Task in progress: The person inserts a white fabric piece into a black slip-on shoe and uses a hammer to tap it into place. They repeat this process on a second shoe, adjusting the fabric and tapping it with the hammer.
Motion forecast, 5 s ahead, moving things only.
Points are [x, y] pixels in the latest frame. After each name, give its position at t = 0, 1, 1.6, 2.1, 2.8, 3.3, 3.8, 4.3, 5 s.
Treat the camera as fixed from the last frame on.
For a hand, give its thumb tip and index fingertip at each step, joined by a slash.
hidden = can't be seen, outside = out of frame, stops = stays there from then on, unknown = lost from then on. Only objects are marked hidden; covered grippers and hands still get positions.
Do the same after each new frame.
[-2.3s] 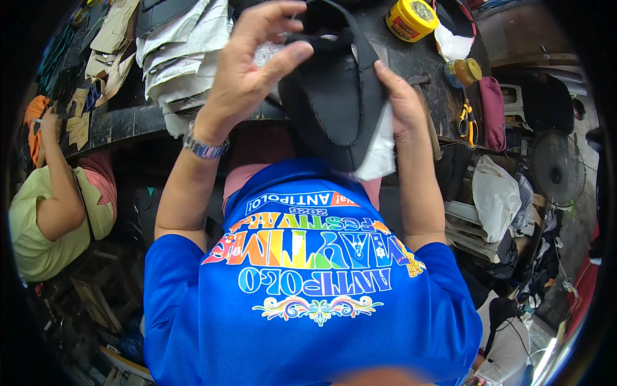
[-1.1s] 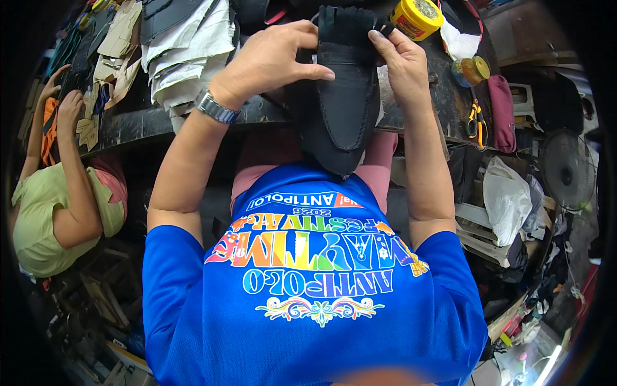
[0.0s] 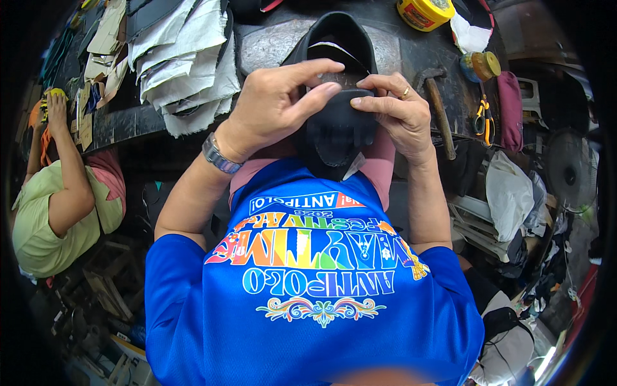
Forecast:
left hand: [330, 97]/[331, 85] [343, 95]/[327, 92] [342, 106]/[328, 94] [335, 111]/[326, 96] [332, 111]/[324, 94] [329, 108]/[332, 75] [318, 104]/[330, 77] [332, 106]/[332, 76] [320, 113]/[320, 92]
right hand: [364, 114]/[353, 103] [362, 91]/[355, 86] [360, 107]/[356, 93] [358, 109]/[355, 96] [359, 105]/[355, 90] [351, 107]/[350, 92] [353, 106]/[351, 94] [347, 102]/[354, 89] [363, 113]/[364, 97]

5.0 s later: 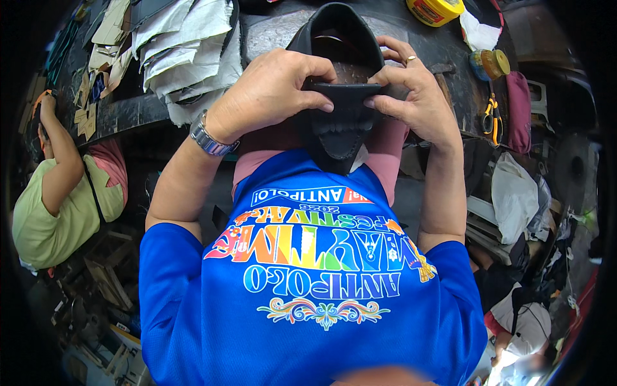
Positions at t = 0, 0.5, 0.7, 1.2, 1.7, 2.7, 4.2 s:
black shoe upper with white lining: [339, 89] [339, 92] [337, 89] [315, 84] [356, 88] [349, 75] [347, 79]
claw hammer with wooden handle: [446, 95] [446, 95] [446, 95] [446, 95] [446, 95] [446, 95] [387, 71]
left hand: [326, 104]/[326, 83] [318, 99]/[331, 75] [314, 95]/[329, 66] [247, 84]/[250, 49] [317, 97]/[328, 87] [323, 70]/[297, 26] [300, 34]/outside
right hand: [370, 105]/[372, 89] [361, 99]/[364, 76] [367, 99]/[368, 59] [381, 89]/[363, 72] [403, 70]/[370, 60] [336, 93]/[350, 49] [377, 107]/[380, 70]

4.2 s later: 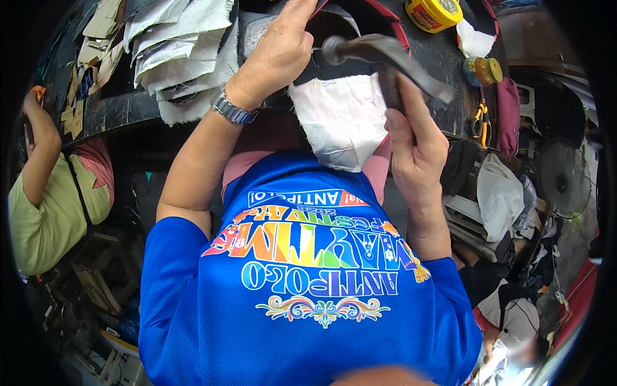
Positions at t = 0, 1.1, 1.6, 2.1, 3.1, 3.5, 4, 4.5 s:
black shoe upper with white lining: [345, 82] [364, 88] [359, 90] [361, 90] [361, 93] [340, 75] [280, 60] [289, 61]
claw hammer with wooden handle: [389, 77] [403, 85] [443, 88] [369, 100] [370, 87] [476, 103] hidden hidden
left hand: [300, 35]/outside [315, 37]/[335, 0] [317, 37]/outside [317, 39]/[335, 1] [318, 41]/[334, 5] [308, 15]/[313, 2] [319, 30]/[340, 27] [292, 41]/[305, 18]
right hand: [375, 112]/[381, 76] [400, 111]/[408, 77] [424, 128]/[444, 92] [381, 135]/[386, 97] [380, 121]/[381, 85] [458, 128]/[477, 113] [418, 83]/[430, 59] [348, 58]/[342, 44]

